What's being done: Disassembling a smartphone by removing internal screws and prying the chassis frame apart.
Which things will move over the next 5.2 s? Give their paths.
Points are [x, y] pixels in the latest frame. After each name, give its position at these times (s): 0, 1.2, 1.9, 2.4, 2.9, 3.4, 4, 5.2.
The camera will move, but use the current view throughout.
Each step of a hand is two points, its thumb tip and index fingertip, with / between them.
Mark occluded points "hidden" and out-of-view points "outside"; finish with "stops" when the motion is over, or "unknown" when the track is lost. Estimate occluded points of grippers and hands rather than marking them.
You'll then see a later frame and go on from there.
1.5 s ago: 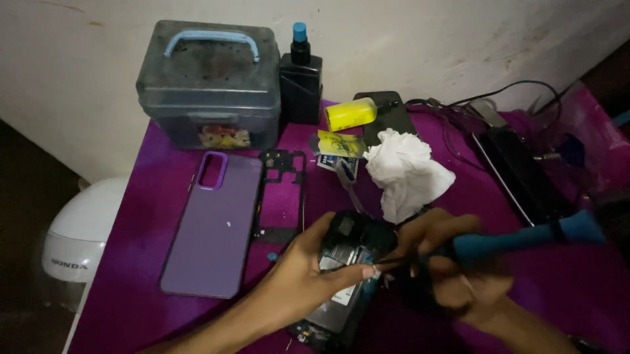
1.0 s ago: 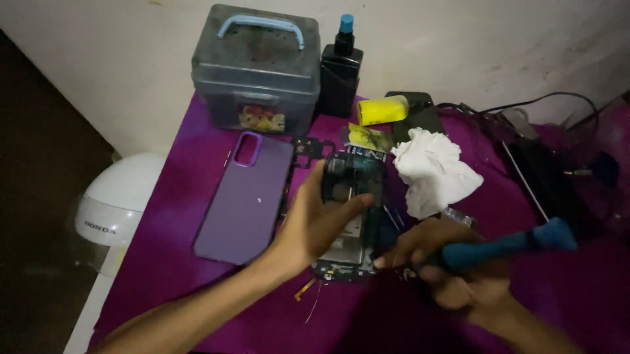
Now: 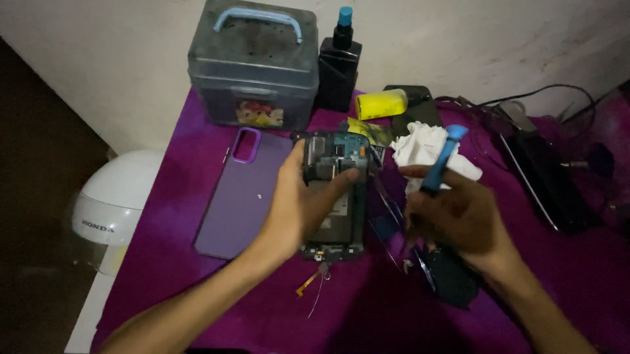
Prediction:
opened smartphone with exposed internals: [335, 197] [320, 180] [319, 178] [319, 175] [323, 175] [330, 181] [326, 177] [330, 181]
blue-handled screwdriver: [432, 183] [362, 218] [363, 209] [363, 209] hidden hidden hidden hidden
small blue circuit board with orange flex cable: [322, 268] [322, 268] [322, 268] [322, 268] [290, 290] [305, 283] [327, 274] [338, 274]
left hand: [355, 170]/[342, 146] [344, 151]/[325, 134] [344, 150]/[325, 133] [343, 144]/[320, 129] [330, 139]/[323, 123] [340, 143]/[332, 124] [339, 145]/[332, 125] [346, 152]/[335, 133]
right hand: [412, 200]/[403, 178] [360, 229]/[363, 229] [364, 221]/[367, 209] [367, 222]/[370, 216] [326, 286]/[305, 270] [324, 283]/[305, 272] [351, 263]/[347, 263] [370, 253]/[375, 237]

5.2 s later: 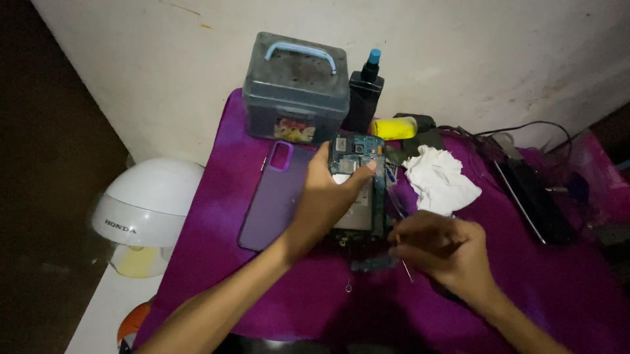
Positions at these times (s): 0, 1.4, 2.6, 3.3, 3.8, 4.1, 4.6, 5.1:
opened smartphone with exposed internals: [356, 189] [372, 193] [373, 199] [375, 200] stops
small blue circuit board with orange flex cable: [374, 263] [372, 242] [372, 253] [376, 256] [375, 259] [375, 260] [379, 262] [378, 265]
left hand: [373, 164]/[362, 148] [398, 220]/[358, 140] [401, 228]/[364, 138] [404, 230]/[364, 137] [403, 231]/[366, 135] [402, 231]/[375, 139] [404, 238]/[382, 146] [397, 232]/[376, 146]
right hand: [392, 252]/[397, 238] [392, 227]/[398, 214] [394, 230]/[398, 221] [391, 236]/[398, 227] [390, 239]/[397, 229] [391, 243]/[399, 233] stops

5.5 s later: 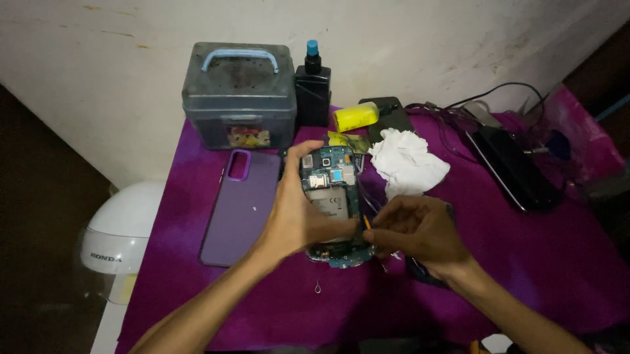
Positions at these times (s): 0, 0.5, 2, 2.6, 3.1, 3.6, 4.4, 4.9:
small blue circuit board with orange flex cable: [353, 259] [356, 253] [345, 244] [340, 246] [345, 245] [333, 249] [339, 248] [339, 248]
right hand: [363, 237]/[373, 224] [365, 227]/[379, 218] [358, 226]/[366, 212] [357, 234]/[362, 211] [361, 220]/[364, 205] [339, 275]/[348, 256] [371, 255]/[348, 246] [372, 259]/[354, 243]

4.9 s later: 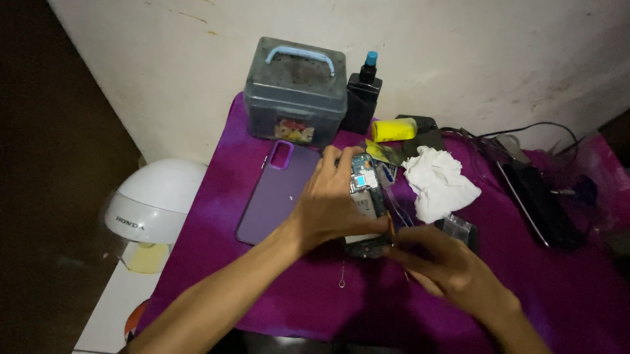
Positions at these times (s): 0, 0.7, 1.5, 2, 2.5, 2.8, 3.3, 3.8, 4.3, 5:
left hand: [396, 222]/[360, 150] [389, 223]/[361, 148] [389, 217]/[361, 149] [391, 221]/[362, 151] [388, 225]/[360, 153] [387, 225]/[365, 156] [373, 215]/[365, 152] [376, 208]/[360, 149] [381, 208]/[361, 147] [385, 203]/[359, 149]
right hand: [398, 265]/[387, 246] [393, 258]/[389, 237] [390, 257]/[387, 235] [389, 258]/[387, 233] [390, 259]/[383, 232] [384, 259]/[381, 237] [383, 255]/[382, 239] [384, 259]/[379, 234] [387, 247]/[400, 221] [382, 255]/[387, 231]

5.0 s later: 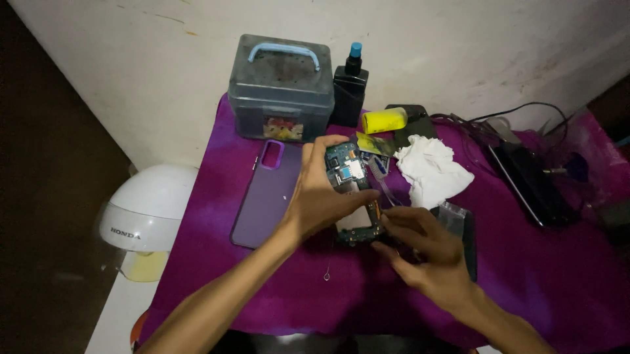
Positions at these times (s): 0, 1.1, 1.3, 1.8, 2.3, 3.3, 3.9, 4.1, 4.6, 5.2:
opened smartphone with exposed internals: [352, 193] [360, 196] [361, 198] [363, 199] [364, 199] [390, 168] [385, 177] [385, 176] [389, 175] [393, 178]
small blue circuit board with orange flex cable: [363, 235] [369, 240] [370, 241] [372, 242] [371, 244] [393, 233] hidden hidden hidden hidden
left hand: [376, 195]/[346, 142] [383, 220]/[353, 142] [387, 215]/[356, 140] [381, 230]/[358, 141] [386, 229]/[362, 137] [397, 232]/[390, 163] [403, 217]/[384, 163] [408, 221]/[383, 171] [407, 227]/[386, 169] [408, 228]/[390, 166]
right hand: [376, 247]/[380, 223] [381, 234]/[384, 198] [382, 234]/[382, 202] [383, 236]/[385, 204] [383, 236]/[379, 208] [396, 220]/[404, 190] [421, 211]/[414, 197] [423, 189]/[415, 175] [415, 200]/[408, 189] [412, 207]/[410, 191]

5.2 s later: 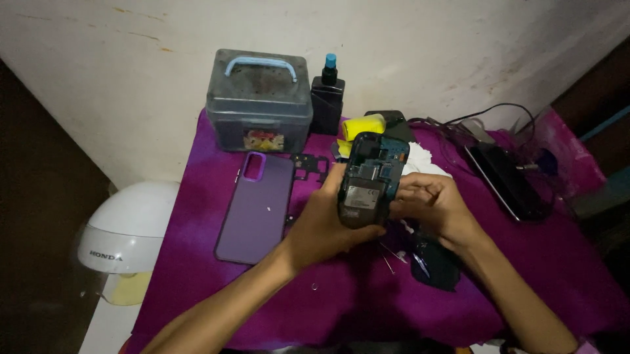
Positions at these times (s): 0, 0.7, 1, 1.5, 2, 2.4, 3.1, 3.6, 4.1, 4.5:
opened smartphone with exposed internals: [372, 181] [372, 184] [373, 185] [373, 186] [383, 188] [388, 190] [382, 187] [373, 183] stops
left hand: [388, 229]/[368, 170] [382, 231]/[361, 156] [380, 232]/[365, 159] [379, 234]/[367, 170] [390, 232]/[378, 181] [387, 237]/[378, 181] [382, 229]/[374, 178] [383, 218]/[369, 178] [387, 222]/[366, 184] [384, 222]/[362, 184]
right hand: [394, 209]/[391, 193] [388, 204]/[388, 190] [386, 207]/[386, 194] [385, 208]/[383, 193] [403, 211]/[407, 205] [405, 220]/[421, 214] [398, 210]/[401, 194] [379, 207]/[386, 189] [385, 211]/[389, 196] [390, 210]/[390, 197]

